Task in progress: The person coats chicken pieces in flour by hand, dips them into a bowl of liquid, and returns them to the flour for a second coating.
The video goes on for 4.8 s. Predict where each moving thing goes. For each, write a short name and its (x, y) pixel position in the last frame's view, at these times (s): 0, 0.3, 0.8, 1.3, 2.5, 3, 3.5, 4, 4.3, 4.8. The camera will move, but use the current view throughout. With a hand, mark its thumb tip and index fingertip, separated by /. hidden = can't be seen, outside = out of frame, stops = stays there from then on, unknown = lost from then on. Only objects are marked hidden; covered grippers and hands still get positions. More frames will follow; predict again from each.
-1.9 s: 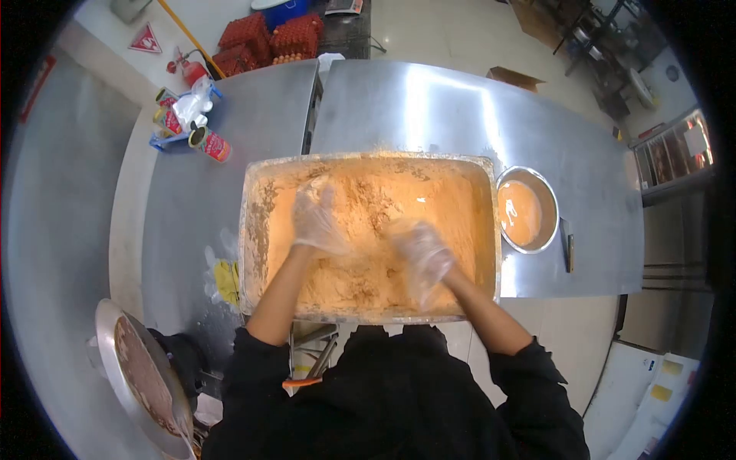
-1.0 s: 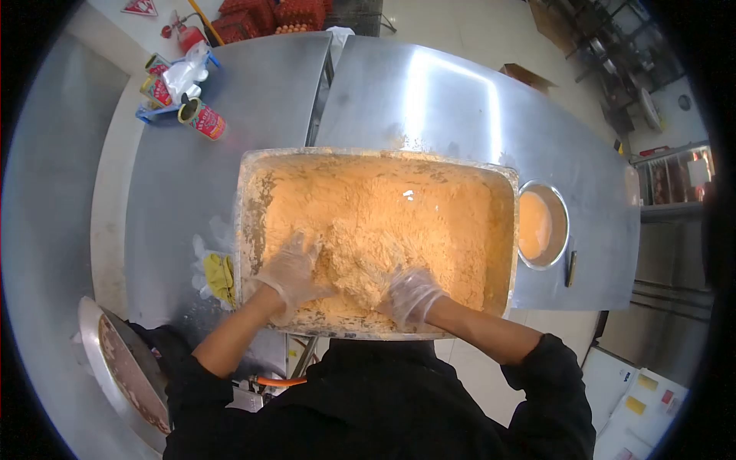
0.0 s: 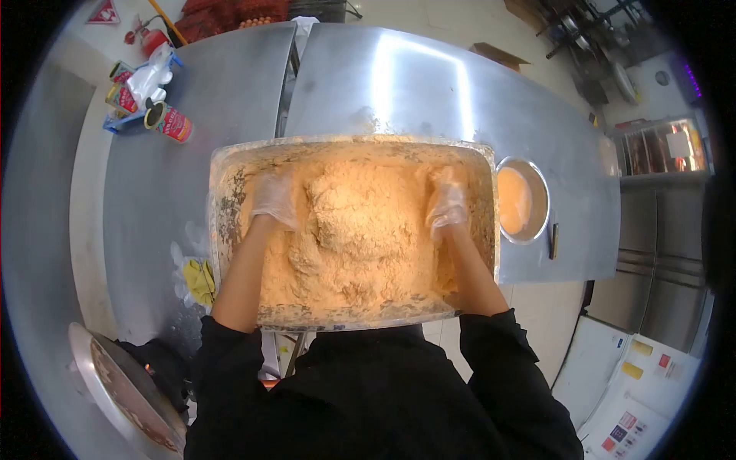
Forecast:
flour-coated chicken pieces: (354, 230) (354, 220) (340, 250) (366, 233) (344, 232) (350, 234) (339, 236) (354, 237) (364, 207) (352, 212)
left hand: (301, 183)/(290, 184) (327, 175)/(321, 170) (297, 240)/(293, 218) (349, 241)/(356, 237) (304, 248)/(299, 229) (329, 249)/(344, 239) (311, 240)/(313, 217) (356, 236)/(362, 239) (348, 252)/(345, 211) (328, 189)/(306, 159)
right hand: (440, 188)/(440, 176) (383, 179)/(387, 183) (401, 230)/(391, 222) (400, 239)/(385, 226) (434, 240)/(422, 234) (382, 237)/(367, 222) (421, 246)/(422, 222) (374, 233)/(371, 236) (390, 220)/(387, 212) (367, 161)/(379, 172)

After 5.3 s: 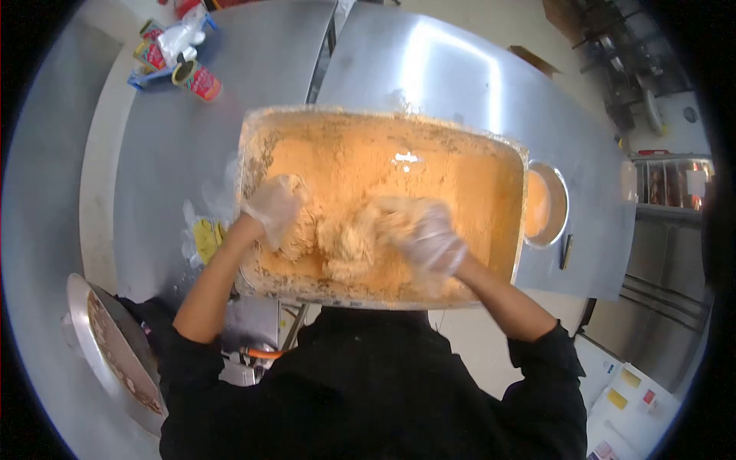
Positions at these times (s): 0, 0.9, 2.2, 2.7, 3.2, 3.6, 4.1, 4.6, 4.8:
flour-coated chicken pieces: (351, 232) (405, 209) (369, 207) (375, 216) (369, 219) (373, 212) (378, 206) (378, 197) (379, 200)
left hand: (312, 199)/(295, 201) (382, 193)/(386, 170) (323, 177)/(321, 130) (365, 203)/(370, 150) (355, 209)/(348, 190) (380, 196)/(385, 189) (298, 168)/(294, 147) (355, 135)/(355, 135) (358, 135)/(361, 142)
right hand: (385, 224)/(379, 204) (449, 194)/(435, 182) (450, 163)/(451, 154) (396, 189)/(397, 171) (406, 239)/(396, 229) (395, 191)/(389, 188) (467, 167)/(473, 164) (426, 142)/(417, 143) (420, 156)/(409, 159)

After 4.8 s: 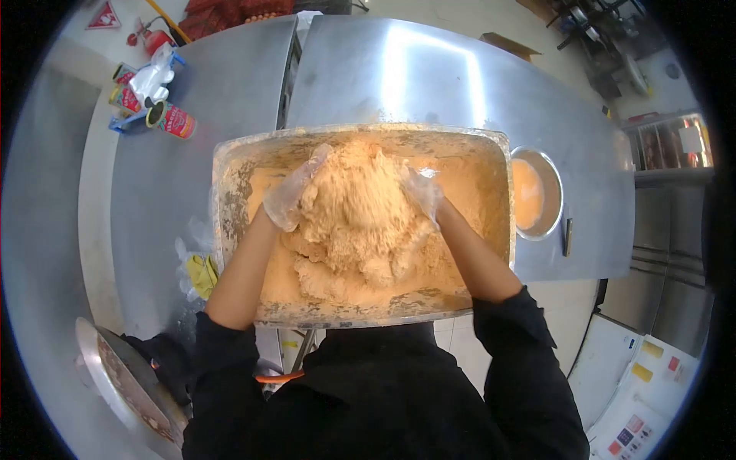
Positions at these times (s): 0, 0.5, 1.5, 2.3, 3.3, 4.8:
flour-coated chicken pieces: (357, 216) (357, 239) (359, 230) (357, 233) (353, 245) (344, 232)
left hand: (323, 155)/(331, 160) (353, 227)/(336, 199) (306, 223)/(303, 223) (286, 192)/(285, 193) (334, 264)/(325, 218) (332, 204)/(314, 180)
right hand: (392, 165)/(385, 169) (364, 255)/(363, 222) (428, 233)/(431, 232) (387, 220)/(373, 205) (394, 274)/(393, 260) (344, 259)/(340, 248)

